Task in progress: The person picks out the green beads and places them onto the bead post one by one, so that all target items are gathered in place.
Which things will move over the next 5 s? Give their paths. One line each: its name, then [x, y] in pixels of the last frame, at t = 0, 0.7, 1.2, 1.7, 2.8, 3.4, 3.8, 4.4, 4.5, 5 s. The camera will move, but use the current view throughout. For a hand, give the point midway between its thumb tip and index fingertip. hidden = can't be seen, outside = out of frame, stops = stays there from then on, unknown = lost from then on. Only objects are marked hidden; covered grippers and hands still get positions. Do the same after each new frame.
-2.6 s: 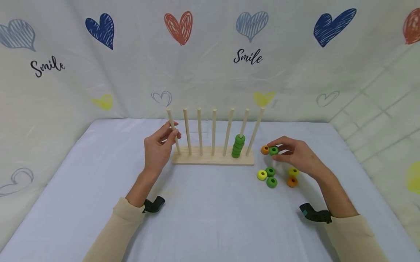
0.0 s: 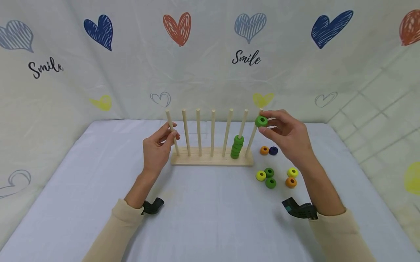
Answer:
green wooden bead: [261, 122] [257, 117] [255, 112] [251, 110] [240, 134] stops
right hand: [267, 123] [264, 119] [261, 114] [258, 112] [254, 116] [262, 120] [269, 127] [272, 137] [272, 139] [272, 145]

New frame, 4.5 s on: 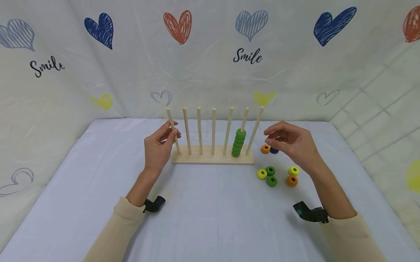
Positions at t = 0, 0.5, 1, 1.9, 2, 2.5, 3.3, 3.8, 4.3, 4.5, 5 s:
green wooden bead: [270, 171] [270, 171] [270, 171] [270, 171] [270, 171] [270, 171] [270, 171] [272, 171] [272, 165] [271, 164] [273, 150]
right hand: [273, 138] [273, 144] [273, 152] [276, 162] [276, 164] [277, 169] [278, 173] [277, 173] [277, 167] [276, 166] [275, 152]

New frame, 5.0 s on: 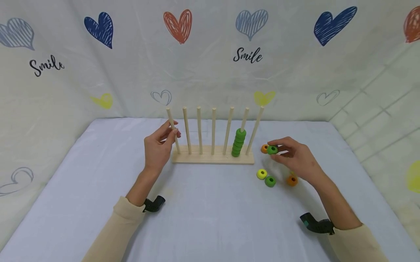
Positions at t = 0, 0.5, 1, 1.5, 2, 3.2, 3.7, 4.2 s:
green wooden bead: [272, 150] [269, 141] [266, 133] [264, 126] [262, 123] [256, 113] [255, 111] [253, 107]
right hand: [275, 151] [272, 142] [271, 134] [270, 127] [268, 124] [264, 115] [262, 112] [260, 109]

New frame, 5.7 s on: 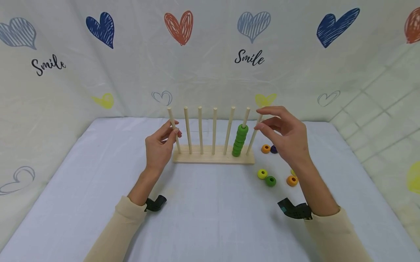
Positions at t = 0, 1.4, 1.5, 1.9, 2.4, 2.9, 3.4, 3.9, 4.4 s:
right hand: [265, 118] [280, 138] [281, 139] [284, 144] [284, 153] [278, 166] [277, 173] [277, 178] [275, 181]

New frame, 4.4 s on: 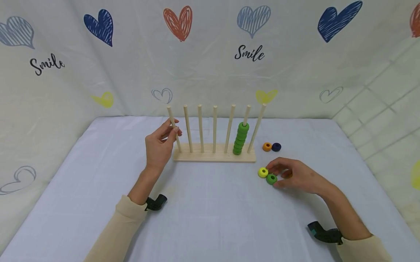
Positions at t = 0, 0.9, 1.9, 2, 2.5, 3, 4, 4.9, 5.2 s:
green wooden bead: [272, 179] [273, 167] [277, 147] [278, 144] [275, 135] [272, 130] [267, 116] [257, 109] [256, 108]
right hand: [276, 178] [278, 168] [282, 146] [281, 144] [279, 136] [277, 130] [276, 117] [265, 110] [263, 109]

